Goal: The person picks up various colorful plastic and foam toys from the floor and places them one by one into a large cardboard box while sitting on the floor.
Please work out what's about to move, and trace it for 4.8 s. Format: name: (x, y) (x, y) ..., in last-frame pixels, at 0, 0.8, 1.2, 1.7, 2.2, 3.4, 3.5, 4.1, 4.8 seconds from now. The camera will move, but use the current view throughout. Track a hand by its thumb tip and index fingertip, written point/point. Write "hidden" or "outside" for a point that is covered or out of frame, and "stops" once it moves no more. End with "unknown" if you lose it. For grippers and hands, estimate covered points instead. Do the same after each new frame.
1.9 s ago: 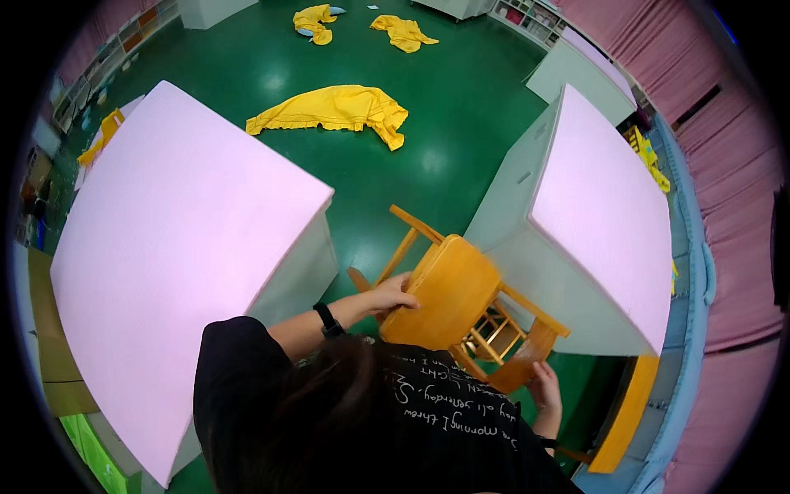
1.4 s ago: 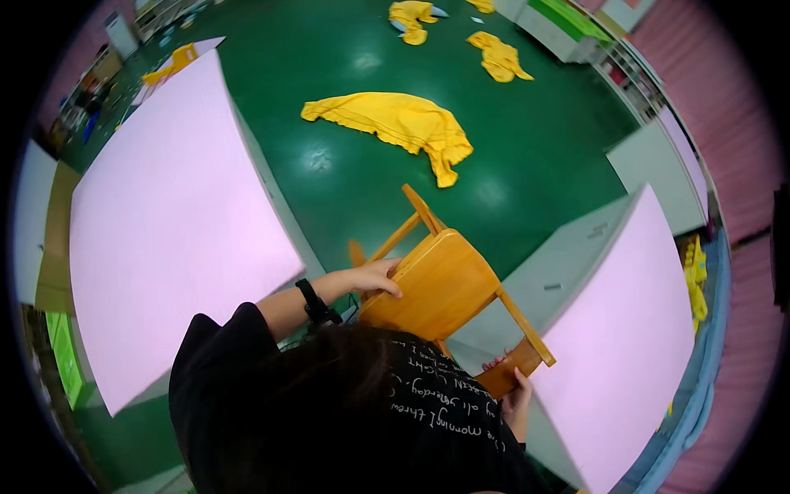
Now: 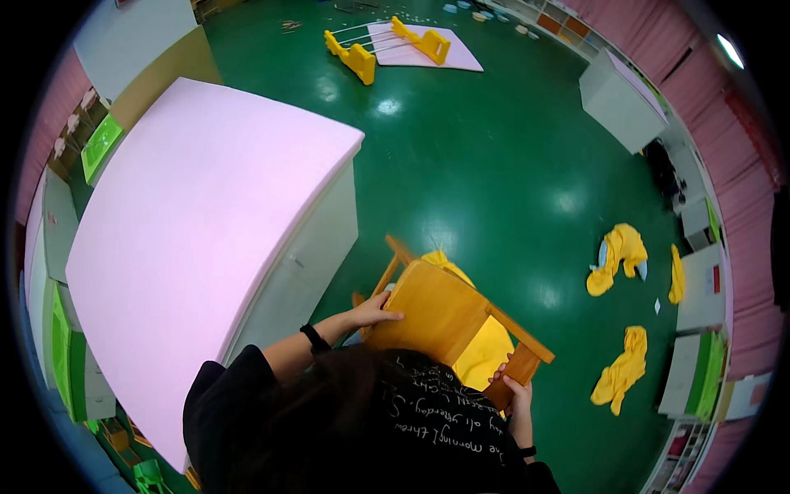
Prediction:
small wooden chair: (434, 311) (461, 258) (419, 231) (407, 223) (382, 213) (354, 182) (352, 181) (359, 175) (355, 170)
left hand: (405, 315)/(401, 298) (441, 257)/(429, 244) (394, 241)/(383, 232) (383, 240)/(370, 233) (362, 236)/(350, 229) (331, 204)/(322, 201) (330, 205)/(321, 202) (337, 187)/(335, 183) (330, 181)/(329, 179)
right hand: (506, 377)/(512, 357) (536, 302)/(538, 286) (501, 243)/(498, 226) (492, 221)/(487, 206) (463, 194)/(455, 183) (431, 158)/(424, 150) (430, 158)/(423, 149) (444, 172)/(441, 165) (437, 172)/(434, 172)

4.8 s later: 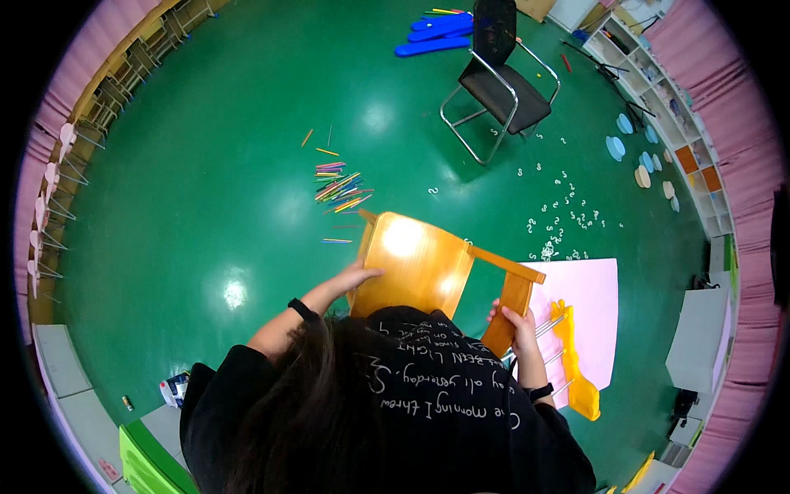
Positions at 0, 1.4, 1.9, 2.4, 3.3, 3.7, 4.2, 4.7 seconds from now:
small wooden chair: (415, 267) (413, 226) (411, 205) (411, 213) (422, 211) (418, 195) (429, 141) (457, 155)
left hand: (384, 270)/(381, 252) (377, 239)/(378, 231) (361, 284)/(361, 282) (390, 341)/(392, 340) (436, 351)/(436, 348) (357, 355)/(358, 348) (296, 288)/(300, 282) (279, 273)/(286, 270)
right hand: (504, 307)/(501, 300) (491, 225)/(480, 209) (435, 207)/(433, 189) (455, 194)/(447, 186) (455, 199)/(450, 196) (445, 178)/(443, 175) (465, 135)/(468, 132) (484, 150)/(486, 153)

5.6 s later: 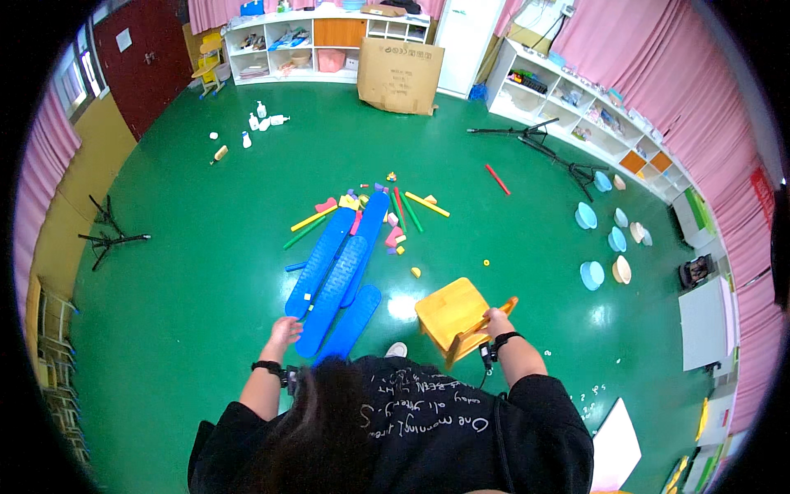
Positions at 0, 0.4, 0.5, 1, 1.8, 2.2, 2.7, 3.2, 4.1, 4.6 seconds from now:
small wooden chair: (454, 316) (488, 304) (491, 314) (495, 318) (472, 208) (466, 201) (467, 247) (463, 262) (482, 208) (482, 208)
left hand: (293, 319)/(295, 319) (305, 318)/(307, 318) (310, 318)/(312, 318) (348, 323)/(349, 325) (324, 381)/(325, 384) (360, 456)/(358, 452) (373, 466)/(370, 461) (352, 462)/(349, 457) (368, 381)/(367, 381) (352, 362)/(348, 359)
right hand: (487, 315)/(488, 316) (517, 323)/(519, 324) (524, 331)/(525, 331) (529, 337)/(529, 337) (506, 273)/(508, 270) (486, 270)/(485, 268) (497, 313)/(496, 310) (500, 316)/(506, 312) (476, 247)/(473, 252) (475, 175)/(470, 177)

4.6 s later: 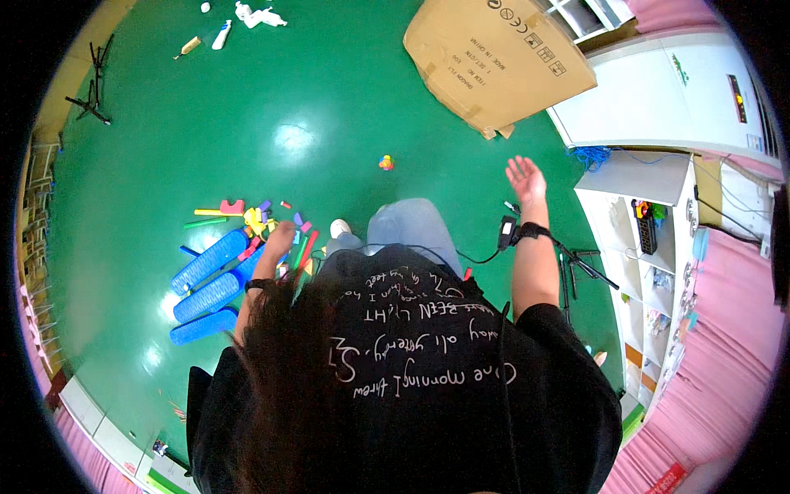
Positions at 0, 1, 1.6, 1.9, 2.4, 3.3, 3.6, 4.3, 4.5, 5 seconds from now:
large cardboard box: (496, 62) (465, 93) (407, 126) (383, 141) (377, 164) (382, 158) (389, 142) (392, 107) (389, 114) hidden
left hand: (298, 225)/(298, 220) (277, 256)/(280, 248) (265, 181)/(268, 171) (282, 60)/(276, 39) (263, 78)/(246, 84) (243, 104)/(233, 98) (240, 92)/(236, 84) (186, 81)/(192, 52) (191, 78)/(189, 50) unknown
right hand: (535, 168)/(531, 165) (529, 115)/(545, 103) (430, 215)/(437, 192) (399, 246)/(402, 224) (495, 272)/(485, 273) (470, 287)/(468, 284) (482, 287)/(481, 279) (511, 302)/(523, 285) (500, 300)/(516, 281) unknown

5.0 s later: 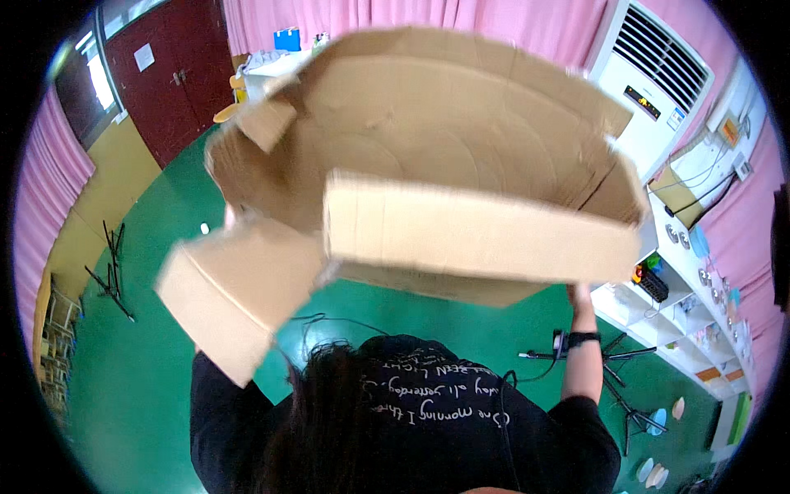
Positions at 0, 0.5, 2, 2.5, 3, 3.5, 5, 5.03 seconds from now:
large cardboard box: hidden hidden (437, 255) (442, 254) (442, 254) (442, 254) (443, 237) (443, 235)

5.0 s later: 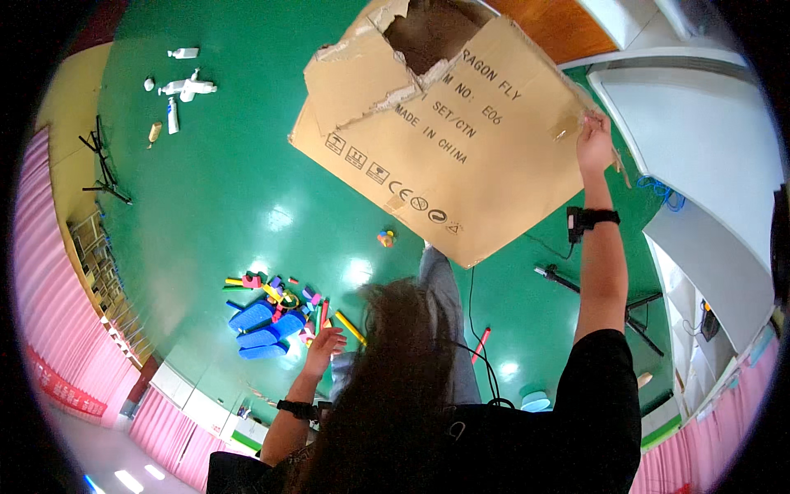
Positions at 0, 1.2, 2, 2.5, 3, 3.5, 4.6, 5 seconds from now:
large cardboard box: (444, 132) (328, 272) (279, 353) (282, 341) (269, 324) (257, 347) (278, 325) (271, 345)
left hand: (332, 335)/(339, 328) (303, 353)/(304, 342) (300, 359)/(308, 354) (315, 356)/(315, 358) (324, 356)/(324, 358) (290, 368)/(277, 361) (362, 418)/(360, 414) (386, 422)/(386, 413)
right hand: (584, 125)/(583, 123) (443, 312)/(449, 301) (417, 374)/(418, 380) (455, 333)/(476, 322) (368, 293)/(385, 271) (259, 342)/(233, 332) (313, 330)/(308, 318) (304, 348)/(297, 337)

